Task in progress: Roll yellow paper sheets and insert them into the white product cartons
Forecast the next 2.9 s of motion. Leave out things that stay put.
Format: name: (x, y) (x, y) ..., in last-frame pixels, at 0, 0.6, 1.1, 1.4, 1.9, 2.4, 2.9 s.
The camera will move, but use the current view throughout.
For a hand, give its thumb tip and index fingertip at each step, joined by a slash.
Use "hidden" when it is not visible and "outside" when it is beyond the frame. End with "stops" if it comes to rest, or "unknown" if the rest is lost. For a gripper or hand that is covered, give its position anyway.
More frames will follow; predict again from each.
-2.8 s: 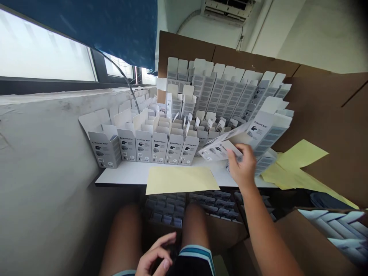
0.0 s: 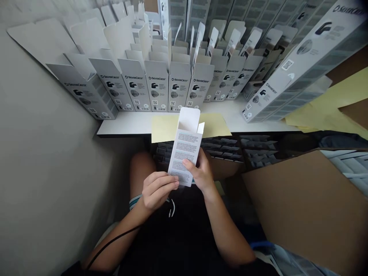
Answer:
white open-top product carton: (186, 153) (188, 153) (190, 152) (190, 152) (189, 154) (195, 151) (193, 152)
left hand: (175, 183)/(178, 183) (175, 184)/(180, 183) (176, 183)/(181, 184) (178, 184)/(181, 183) (178, 189)/(181, 184) (180, 182)/(174, 186) (182, 181)/(182, 186)
right hand: (183, 159)/(187, 146) (185, 158)/(189, 146) (188, 157)/(190, 146) (188, 158)/(191, 145) (187, 159)/(191, 146) (193, 157)/(197, 146) (192, 158)/(194, 148)

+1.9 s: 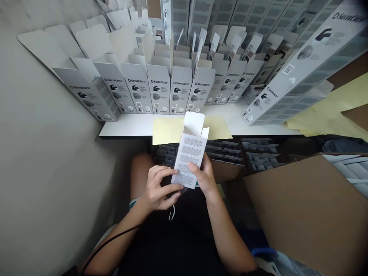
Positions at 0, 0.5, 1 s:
left hand: (178, 192)/(181, 187) (181, 184)/(175, 188) (183, 183)/(183, 189)

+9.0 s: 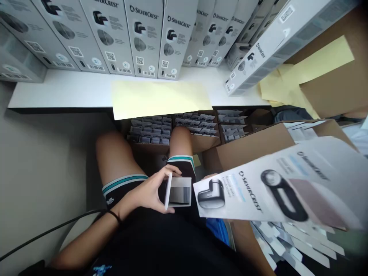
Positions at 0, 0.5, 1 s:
left hand: (173, 214)/(173, 182) (175, 212)/(177, 180) (176, 210)/(181, 169)

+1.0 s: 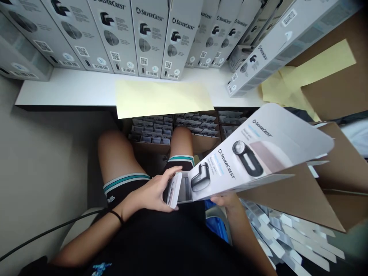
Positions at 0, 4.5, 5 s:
tall stack of white cartons: (282, 41) (282, 41) (283, 34)
left hand: (176, 208)/(181, 168) (171, 163)/(172, 161) (170, 165)/(170, 163)

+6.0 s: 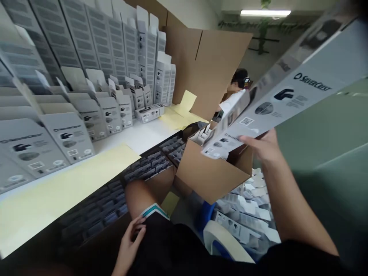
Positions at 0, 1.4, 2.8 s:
tall stack of white cartons: (270, 103) hidden (228, 162)
left hand: (143, 227)/(141, 217) (212, 164)/(213, 153) (209, 157)/(211, 156)

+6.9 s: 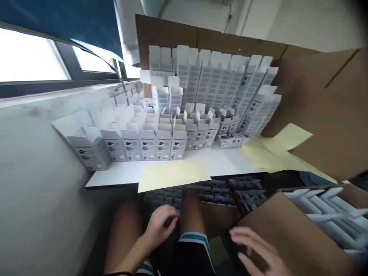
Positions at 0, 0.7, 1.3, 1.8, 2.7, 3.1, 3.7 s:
yellow paper sheet: (174, 175) (171, 201) (188, 247) (178, 252) (165, 241) (171, 238) (176, 252)
left hand: (174, 218)/(177, 214) (129, 206)/(137, 201) (151, 225)/(157, 225) (172, 227)/(170, 216) (157, 231)/(153, 218) (168, 243)/(168, 239) (167, 240)/(171, 242)

